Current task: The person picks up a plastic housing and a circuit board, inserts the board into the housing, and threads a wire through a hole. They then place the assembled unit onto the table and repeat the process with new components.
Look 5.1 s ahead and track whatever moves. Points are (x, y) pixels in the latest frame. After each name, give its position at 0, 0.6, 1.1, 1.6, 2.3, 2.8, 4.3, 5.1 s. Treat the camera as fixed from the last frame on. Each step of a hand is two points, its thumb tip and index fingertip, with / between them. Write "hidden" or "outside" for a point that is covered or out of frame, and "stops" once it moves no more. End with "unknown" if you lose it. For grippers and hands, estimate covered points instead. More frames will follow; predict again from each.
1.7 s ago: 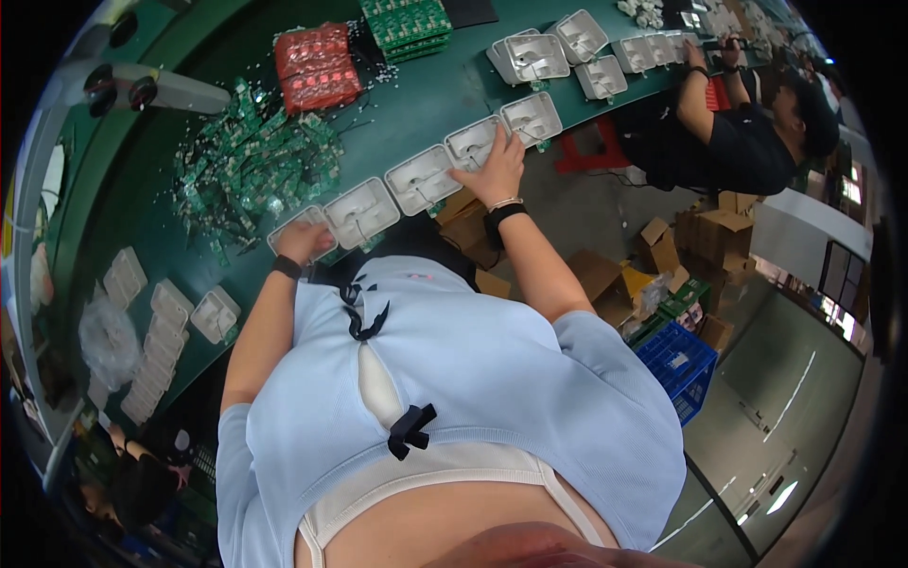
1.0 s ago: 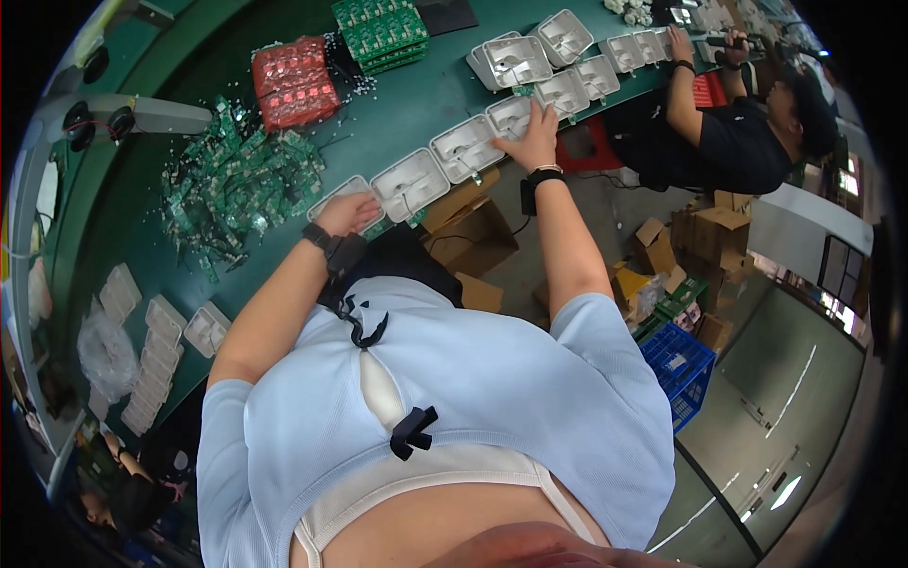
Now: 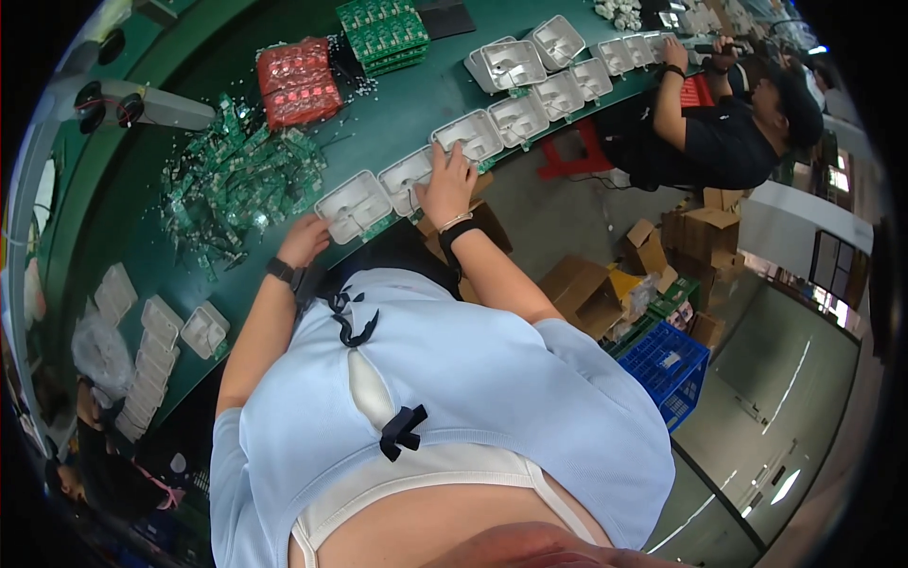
white plastic housing with circuit board: (204, 329) (204, 329) (203, 330) (224, 314) (298, 254) (315, 240) (228, 348) (228, 348)
white plastic housing: (121, 285) (121, 285) (121, 285) (121, 285) (121, 285) (121, 285) (242, 304) (258, 283)
white plastic housing: (109, 301) (109, 301) (109, 301) (109, 301) (109, 301) (109, 301) (194, 325) (214, 296)
left hand: (328, 217)/(332, 218) (340, 213)/(342, 212) (221, 309)/(207, 310) (223, 321)/(214, 315) (216, 313)/(208, 296) (133, 313)/(127, 315) (221, 324)/(221, 328) (240, 302)/(236, 300)
right hand: (412, 189)/(437, 145) (427, 166)/(446, 129) (406, 196)/(413, 171) (273, 288)/(280, 276) (342, 231)/(358, 232) (367, 208)/(387, 209) (209, 219)/(221, 203) (194, 198)/(191, 206)

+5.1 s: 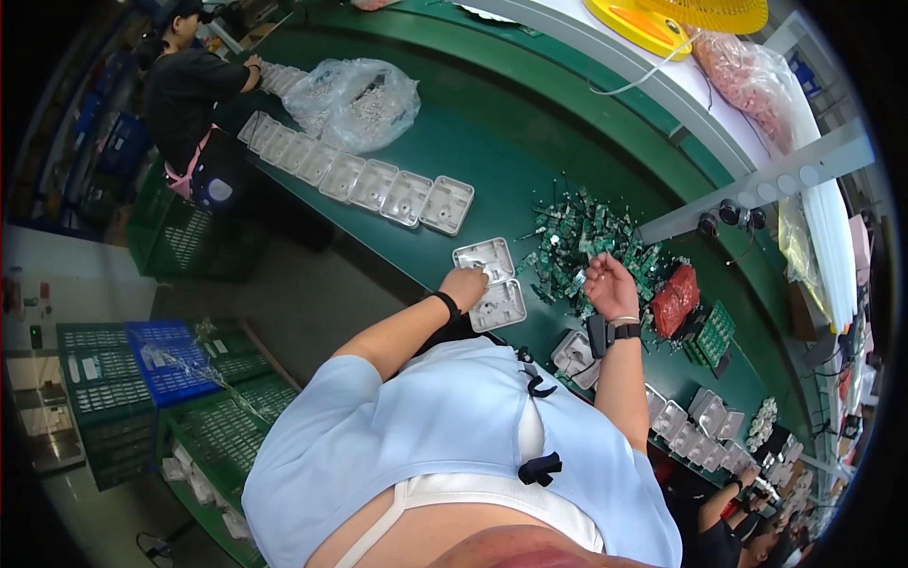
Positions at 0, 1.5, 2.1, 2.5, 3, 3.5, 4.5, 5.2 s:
white plastic housing: (497, 302) (502, 309) (532, 262) (539, 247) (536, 243) (538, 244) (517, 242) (542, 263)
green circuit board with black wire: (602, 261) (602, 287) (631, 280) (596, 264) (575, 261) (572, 251) (566, 252) (557, 279)
left hand: (480, 291)/(478, 284) (491, 336)/(472, 291) (509, 296)/(495, 225) (513, 284)/(512, 209) (523, 280)/(512, 207) (520, 281)/(513, 209) (494, 285)/(495, 209) (513, 299)/(526, 226)
right hand: (612, 255)/(606, 253) (609, 294)/(608, 291) (580, 288)/(583, 279) (542, 267)/(545, 260) (524, 264)/(524, 260) (524, 267)/(525, 256) (556, 267)/(565, 260) (551, 293)/(558, 270)

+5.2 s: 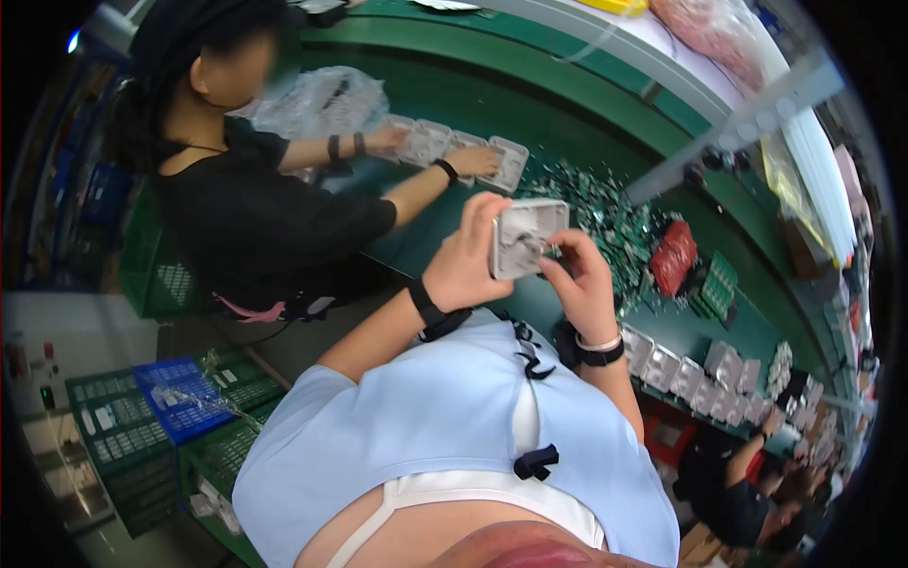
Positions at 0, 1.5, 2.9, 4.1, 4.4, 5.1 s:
white plastic housing: (529, 237) (466, 218) (528, 271) (548, 302) (534, 303) (534, 303)
white plastic housing: (478, 254) (478, 254) (478, 254) (479, 264) (477, 265) (462, 265)
green circuit board with black wire: (548, 251) (491, 265) (517, 309) (531, 332) (533, 332) hidden
left hand: (507, 278)/(507, 203) (471, 262)/(445, 190) (486, 292)/(503, 244) (448, 283)/(459, 241) (450, 284)/(458, 238) (444, 296)/(438, 239)
right hand: (544, 267)/(547, 242) (490, 275)/(493, 264) (516, 305)/(520, 303) (549, 312)/(550, 303) (609, 229)/(613, 225) (638, 255)/(632, 251)

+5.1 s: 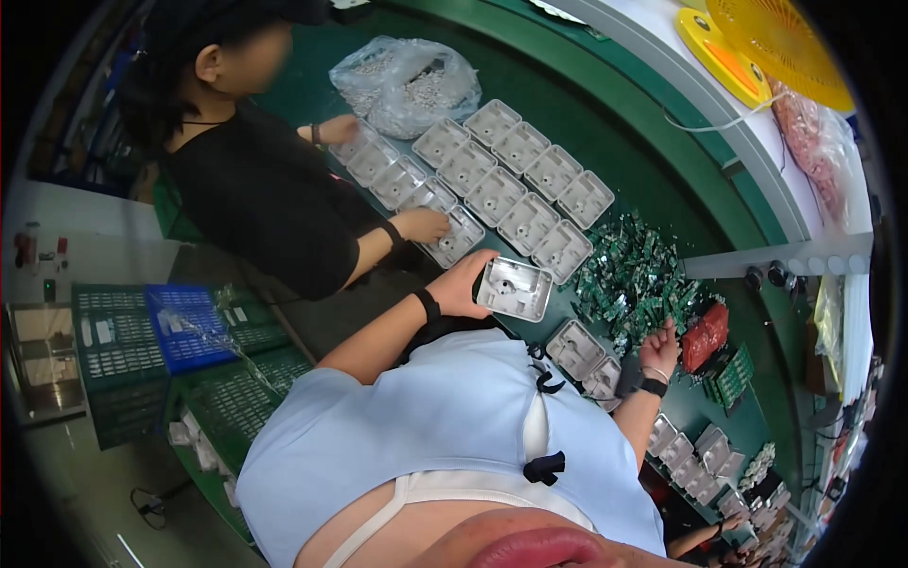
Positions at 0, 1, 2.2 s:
white plastic housing: (515, 290) (559, 246) (577, 270)
green circuit board with black wire: (654, 318) (651, 257) (584, 259)
left hand: (486, 311)/(497, 255) (527, 283)/(528, 198) (546, 300)/(550, 221)
right hand: (673, 323)/(669, 318) (591, 278)/(594, 271) (563, 289)/(566, 282)

